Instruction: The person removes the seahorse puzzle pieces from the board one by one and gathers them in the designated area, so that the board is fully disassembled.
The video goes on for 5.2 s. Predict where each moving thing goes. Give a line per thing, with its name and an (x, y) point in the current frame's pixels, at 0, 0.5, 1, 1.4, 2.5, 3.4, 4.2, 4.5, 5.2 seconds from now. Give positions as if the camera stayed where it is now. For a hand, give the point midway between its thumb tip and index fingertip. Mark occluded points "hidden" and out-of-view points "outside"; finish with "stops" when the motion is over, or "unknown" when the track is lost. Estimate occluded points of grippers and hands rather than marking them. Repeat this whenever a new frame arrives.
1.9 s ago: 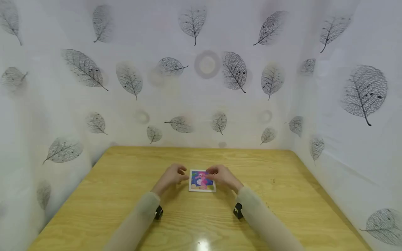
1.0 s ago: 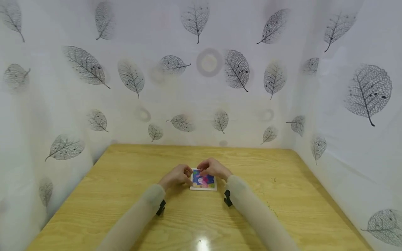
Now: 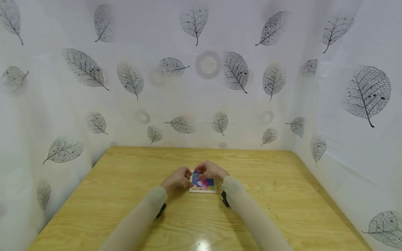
light blue corner puzzle piece: (196, 175) (196, 175) (196, 175) (196, 175) (196, 174) (196, 173) (199, 172) (202, 173) (208, 171)
right hand: (196, 176) (196, 177) (196, 177) (195, 177) (195, 175) (195, 171) (199, 170) (201, 172) (208, 169)

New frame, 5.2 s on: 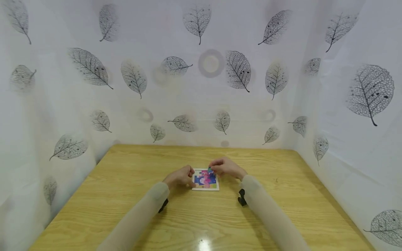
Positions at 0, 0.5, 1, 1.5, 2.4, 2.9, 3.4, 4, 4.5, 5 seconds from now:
light blue corner puzzle piece: (210, 169) (215, 168) (221, 167) (224, 168) (223, 168) (223, 168) (223, 168) (223, 168) hidden hidden
right hand: (210, 167) (214, 167) (221, 165) (224, 167) (223, 168) (223, 167) (223, 168) (221, 165) (209, 171) (204, 173)

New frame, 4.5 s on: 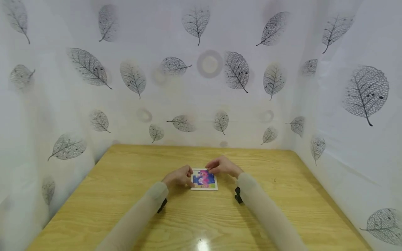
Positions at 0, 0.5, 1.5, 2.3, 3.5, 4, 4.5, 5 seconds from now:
pink seahorse head puzzle piece: (203, 173) (203, 173) (203, 174) (203, 172) (204, 169) (208, 170) (216, 165) (223, 163)
right hand: (207, 170) (203, 172) (201, 175) (201, 175) (201, 169) (206, 169) (215, 164) (222, 161)

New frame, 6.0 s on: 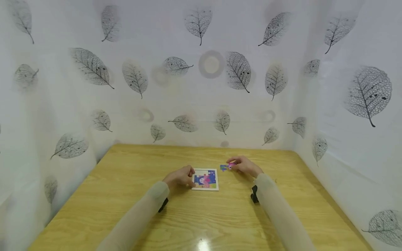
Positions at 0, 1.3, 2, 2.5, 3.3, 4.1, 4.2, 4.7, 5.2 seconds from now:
right hand: (229, 165) (230, 166) (231, 168) (231, 168) (230, 164) (211, 174) (210, 175) stops

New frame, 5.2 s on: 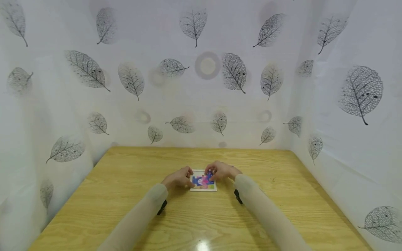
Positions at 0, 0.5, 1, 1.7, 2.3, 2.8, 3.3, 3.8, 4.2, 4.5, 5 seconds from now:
dark blue corner puzzle piece: (210, 174) (209, 174) (209, 172) (212, 169) (218, 167) (226, 164) (234, 163) (240, 165) stops
right hand: (207, 178) (206, 176) (205, 173) (208, 169) (216, 166) (225, 163) (233, 163) (239, 164) (241, 165) (241, 167) (241, 169)

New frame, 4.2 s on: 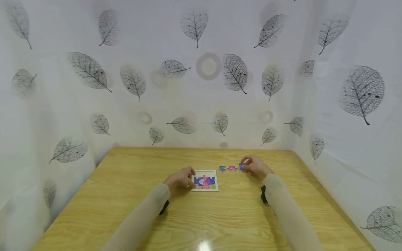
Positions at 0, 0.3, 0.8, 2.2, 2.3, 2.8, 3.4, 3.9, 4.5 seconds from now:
right hand: (242, 166) (242, 168) (242, 170) (241, 169) (241, 168) (239, 165) (225, 170) (211, 174) (199, 176)

